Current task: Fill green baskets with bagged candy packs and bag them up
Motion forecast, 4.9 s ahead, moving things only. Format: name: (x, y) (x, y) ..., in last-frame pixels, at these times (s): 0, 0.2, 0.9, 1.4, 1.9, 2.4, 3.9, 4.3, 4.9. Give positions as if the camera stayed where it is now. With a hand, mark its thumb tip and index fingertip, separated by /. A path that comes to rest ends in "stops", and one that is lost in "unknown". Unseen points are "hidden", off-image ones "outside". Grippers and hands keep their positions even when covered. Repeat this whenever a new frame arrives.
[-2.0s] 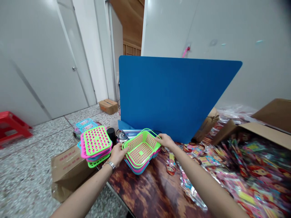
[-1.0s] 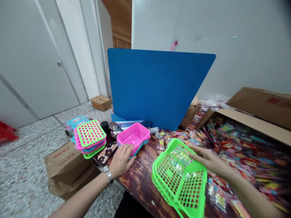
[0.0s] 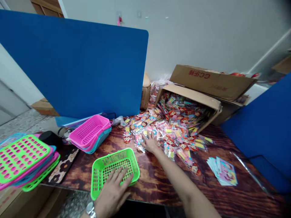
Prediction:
green plastic basket: (115, 172) (111, 172) (100, 166) stops
bunch of bagged candy packs: (142, 142) (142, 149) (142, 156) (151, 158) (145, 160) (144, 160) (148, 164) (148, 158) (146, 166)
left hand: (126, 190)/(134, 176) (110, 188)/(126, 172) (148, 181)/(146, 165) (137, 184)/(141, 174) (142, 165)/(141, 164) (138, 168)/(139, 169) (148, 187)/(150, 173) (161, 189)/(157, 169) (142, 190)/(149, 182)
right hand: (142, 142)/(143, 133) (139, 152)/(140, 143) (146, 148)/(146, 145) (150, 151)/(149, 151) (151, 149)/(152, 148) (152, 157)/(151, 156) (148, 160)/(149, 161) (153, 155)/(153, 150) (147, 171)/(147, 165)

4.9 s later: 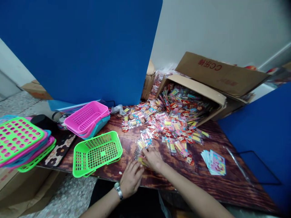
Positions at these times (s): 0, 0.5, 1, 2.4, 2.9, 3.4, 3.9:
bunch of bagged candy packs: (143, 154) (138, 156) (141, 162) stops
left hand: (138, 176)/(145, 169) (134, 171)/(138, 162) (135, 165)/(133, 148) (139, 167)/(132, 148) (139, 168)/(133, 149) stops
right hand: (144, 159)/(143, 154) (138, 154)/(138, 142) (144, 169)/(138, 146) (148, 167)/(141, 164) (149, 166)/(141, 164) (149, 166)/(141, 165) (150, 170)/(143, 168)

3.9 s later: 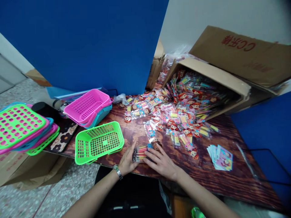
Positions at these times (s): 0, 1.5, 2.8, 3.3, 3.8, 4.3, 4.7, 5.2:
bunch of bagged candy packs: (143, 153) (145, 155) (147, 158) (146, 157) (146, 159) (146, 159) (146, 159) (146, 156)
left hand: (141, 160)/(135, 141) (140, 161)/(143, 155) stops
right hand: (152, 161)/(144, 160) (150, 139)/(148, 136) (179, 128)/(179, 127) (175, 129)/(172, 126) (185, 148)/(187, 140) (143, 150)/(137, 137) (142, 147)/(138, 137) (143, 143)/(139, 144)

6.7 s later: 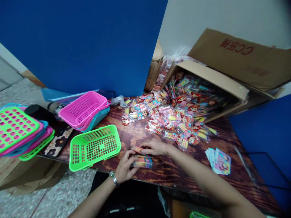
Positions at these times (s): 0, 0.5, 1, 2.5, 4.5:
bunch of bagged candy packs: (143, 159) (144, 164) stops
left hand: (137, 165)/(139, 159) (138, 167)/(139, 163) stops
right hand: (142, 151)/(138, 149) (149, 152)/(144, 147) (165, 147)/(165, 138) (180, 162)/(179, 166) unknown

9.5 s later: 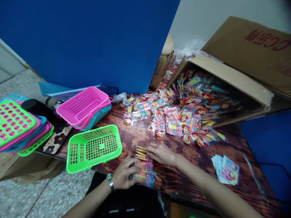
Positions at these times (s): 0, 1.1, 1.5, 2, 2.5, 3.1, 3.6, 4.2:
left hand: (137, 178)/(140, 173) (138, 178)/(139, 173) (138, 178)/(140, 173) (138, 178)/(140, 173) (138, 178)/(140, 172) (138, 174)/(140, 165) (138, 175)/(144, 156) (140, 177)/(143, 159)
right hand: (148, 153)/(144, 151) (148, 153)/(145, 150) (148, 154)/(145, 150) (148, 154)/(144, 148) (147, 155)/(143, 145) (145, 157)/(141, 151) (150, 142)/(148, 134) (150, 140)/(151, 129)

